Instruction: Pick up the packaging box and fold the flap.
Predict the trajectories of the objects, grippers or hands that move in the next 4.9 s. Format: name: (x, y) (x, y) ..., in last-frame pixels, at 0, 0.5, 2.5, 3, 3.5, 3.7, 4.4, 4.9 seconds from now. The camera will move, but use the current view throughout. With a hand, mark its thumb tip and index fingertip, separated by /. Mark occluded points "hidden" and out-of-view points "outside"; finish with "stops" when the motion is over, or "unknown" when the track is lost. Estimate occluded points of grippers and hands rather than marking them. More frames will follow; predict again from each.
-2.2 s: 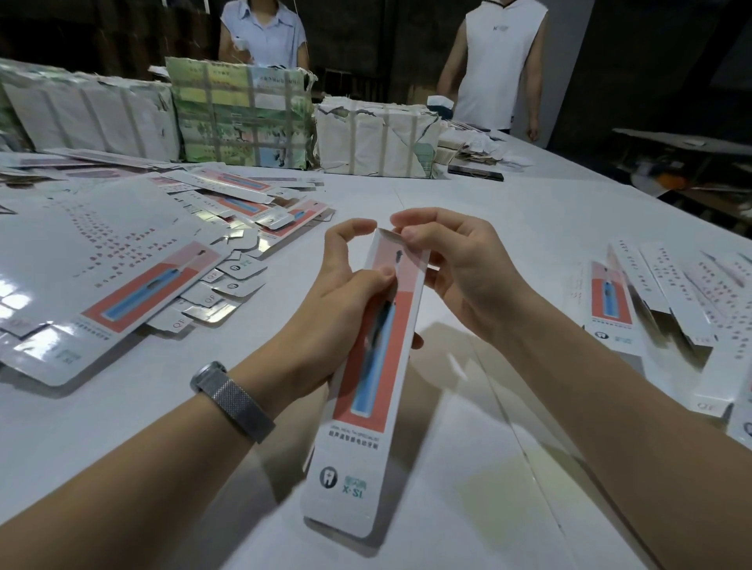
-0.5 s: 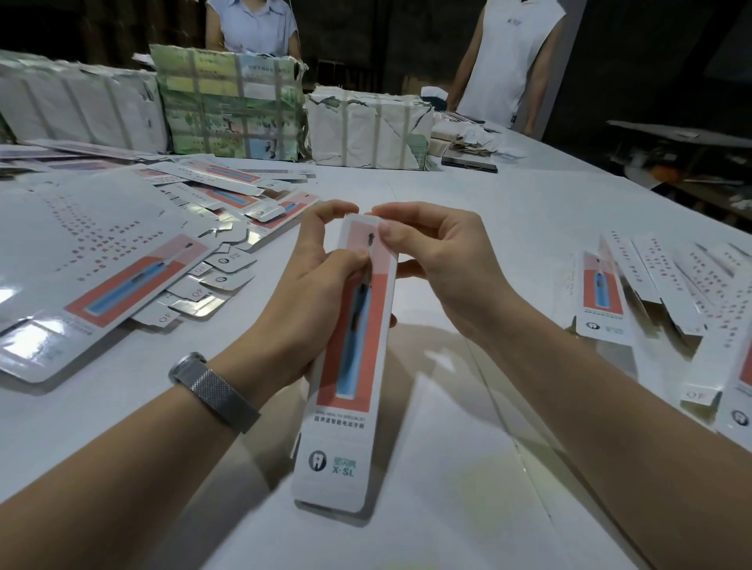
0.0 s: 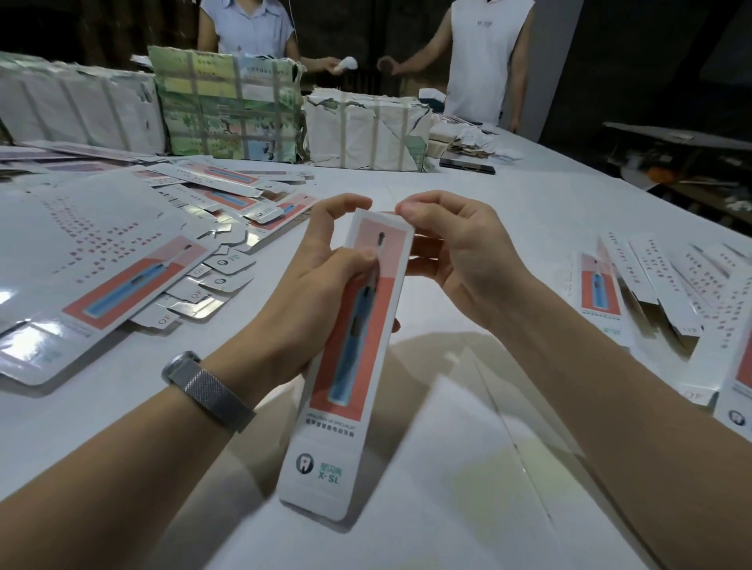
white and red toothbrush box: (349, 353) (340, 353) (692, 292) stops
white and red toothbrush box: hidden hidden hidden hidden hidden hidden (360, 297) (379, 313)
left hand: (368, 253)/(375, 208) (364, 253)/(370, 215) (256, 284)/(241, 256) (245, 276)/(242, 260) (255, 279)/(248, 256) (279, 240)/(301, 193) (343, 201)/(413, 218) (404, 266)/(383, 219)
right hand: (402, 211)/(395, 215) (398, 222)/(394, 228) (442, 224)/(432, 220) (372, 261)/(363, 263) (377, 260)/(368, 263) (386, 249)/(374, 236) (384, 218)/(390, 165) (410, 196)/(407, 172)

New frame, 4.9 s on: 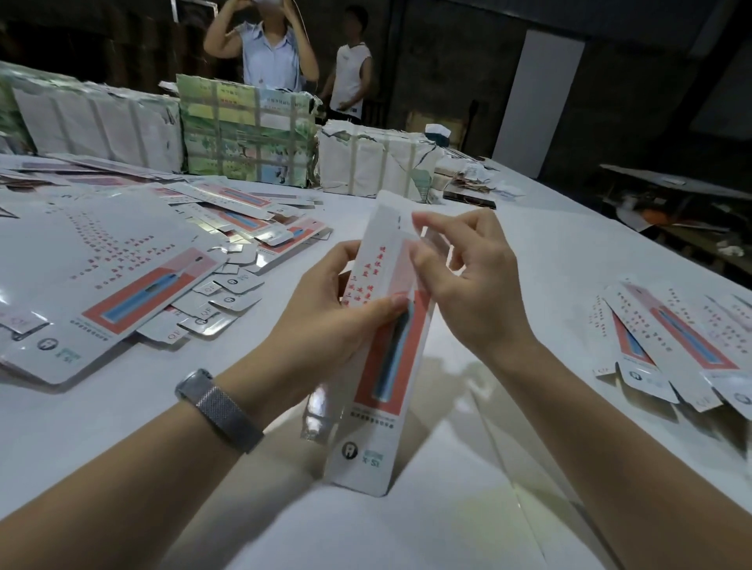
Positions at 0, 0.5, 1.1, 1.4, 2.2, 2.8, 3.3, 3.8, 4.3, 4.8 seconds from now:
white and red toothbrush box: hidden hidden hidden hidden (354, 373) (334, 449) (397, 477) (408, 486) hidden (439, 426)
left hand: (410, 298)/(393, 252) (397, 249)/(434, 278) (397, 241)/(445, 314) (419, 248)/(428, 301) (373, 235)/(336, 191) (367, 261)/(369, 217) (400, 276)/(395, 264) (393, 278)/(384, 261) (409, 291)/(410, 263) (412, 299)/(426, 253)
right hand: (419, 233)/(416, 210) (408, 237)/(411, 253) (435, 215)/(433, 249) (425, 215)/(426, 247) (392, 227)/(427, 168) (392, 253)/(393, 219) (419, 271)/(412, 276) (414, 281)/(413, 252) (422, 285)/(399, 278) (435, 274)/(419, 279)

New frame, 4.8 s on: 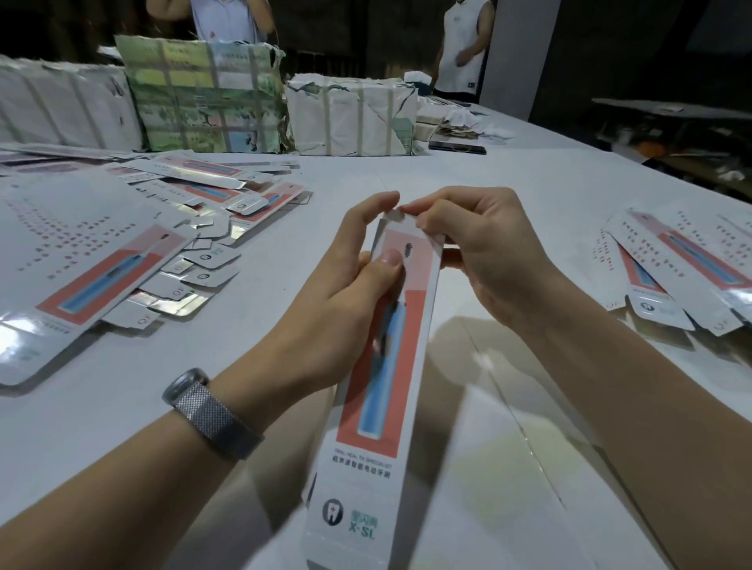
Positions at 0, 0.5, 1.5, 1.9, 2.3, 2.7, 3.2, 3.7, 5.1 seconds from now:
white and red toothbrush box: (378, 378) (364, 377) (528, 246) outside (690, 222) stops
white and red toothbrush box: hidden hidden hidden hidden hidden hidden (276, 228) (324, 276) (347, 341)
left hand: (396, 247)/(407, 192) (374, 237)/(381, 208) (335, 222)/(349, 211) (326, 228)/(343, 219) (199, 274)/(189, 223) (172, 281)/(183, 252) (251, 176)/(258, 129) (353, 201)/(367, 199) (330, 176)/(406, 250)
right hand: (422, 219)/(403, 226) (402, 218)/(380, 217) (519, 253)/(518, 241) (633, 247)/(629, 234) (476, 227)/(459, 212) (392, 259)/(374, 249) (381, 227)/(362, 211) (348, 159)/(356, 133) (359, 189)/(370, 230)

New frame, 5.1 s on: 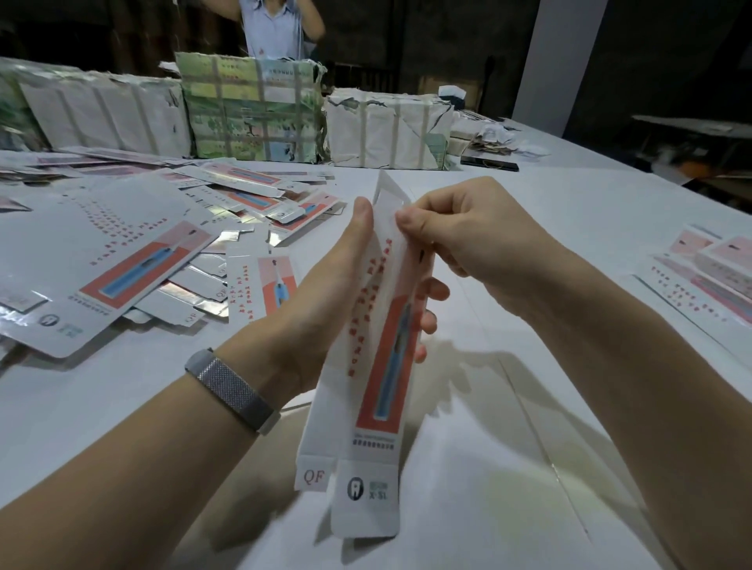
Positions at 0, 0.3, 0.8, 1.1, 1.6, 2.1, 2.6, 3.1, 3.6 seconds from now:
white and red toothbrush box: (378, 353) (378, 352) (409, 349) (406, 340) (409, 346) (408, 358) (404, 368) (401, 366) (389, 370)
left hand: (375, 197)/(441, 269) (450, 258)/(419, 234) (427, 273)/(394, 190) (392, 247)/(367, 191) (394, 258)/(391, 204) (407, 263)/(404, 211) (413, 270)/(402, 192) (415, 274)/(405, 186) (414, 283)/(418, 199)
right hand: (399, 209)/(406, 247) (403, 196)/(408, 233) (396, 189)/(405, 219) (412, 187)/(424, 185) (424, 199)/(401, 203) (428, 205)/(430, 195) (423, 202)/(425, 220) (423, 211)/(407, 210) (439, 215)/(419, 223)

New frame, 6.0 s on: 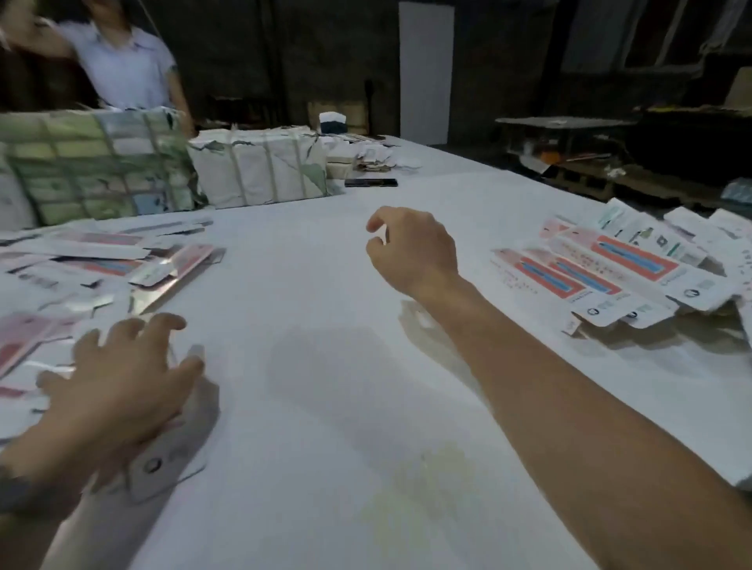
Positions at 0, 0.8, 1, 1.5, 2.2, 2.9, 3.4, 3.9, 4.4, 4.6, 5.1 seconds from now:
white and red toothbrush box: (159, 447) (143, 307) (204, 330) (228, 366) (233, 381) (243, 396) (234, 404) (232, 400) (210, 412) (218, 417) (222, 434)
left hand: (199, 356)/(180, 328) (154, 291)/(145, 215) (188, 304)/(190, 233) (232, 278)/(236, 231) (249, 335)/(249, 283) (206, 283)/(303, 320) (280, 330)/(275, 286) (252, 316)/(206, 238) (215, 326)/(211, 265) (211, 326)/(210, 278) (228, 325)/(217, 277)
right hand: (379, 235)/(369, 223) (225, 280)/(222, 240) (227, 247)/(235, 191) (241, 238)/(246, 208) (248, 266)/(236, 248) (262, 247)/(264, 279) (256, 228)/(256, 265) (260, 225)/(266, 220) (235, 271)/(222, 263) (241, 271)/(225, 275) (266, 292)/(257, 256)

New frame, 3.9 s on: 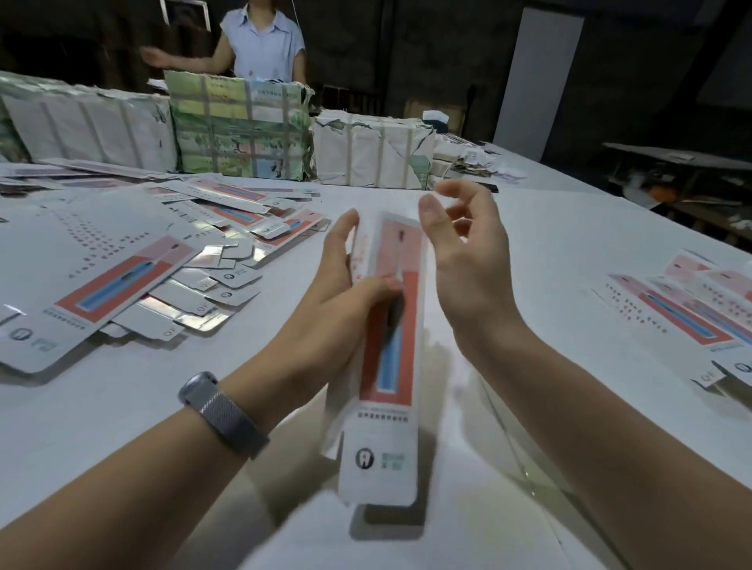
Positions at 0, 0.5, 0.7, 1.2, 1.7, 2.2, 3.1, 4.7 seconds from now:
white and red toothbrush box: (383, 350) (373, 355) (380, 362) (386, 378) (385, 388) (382, 389) (379, 372) (657, 318)
left hand: (396, 279)/(365, 198) (364, 280)/(369, 223) (360, 279)/(366, 235) (376, 282)/(380, 234) (383, 289)/(392, 230) (388, 294)/(396, 225) (363, 279)/(373, 227) (266, 300)/(253, 307)
right hand: (423, 194)/(427, 190) (392, 232)/(378, 223) (396, 234)/(378, 235) (411, 260)/(410, 224) (400, 249)/(391, 247) (417, 242)/(392, 244) (394, 232)/(378, 230) (493, 249)/(484, 235)

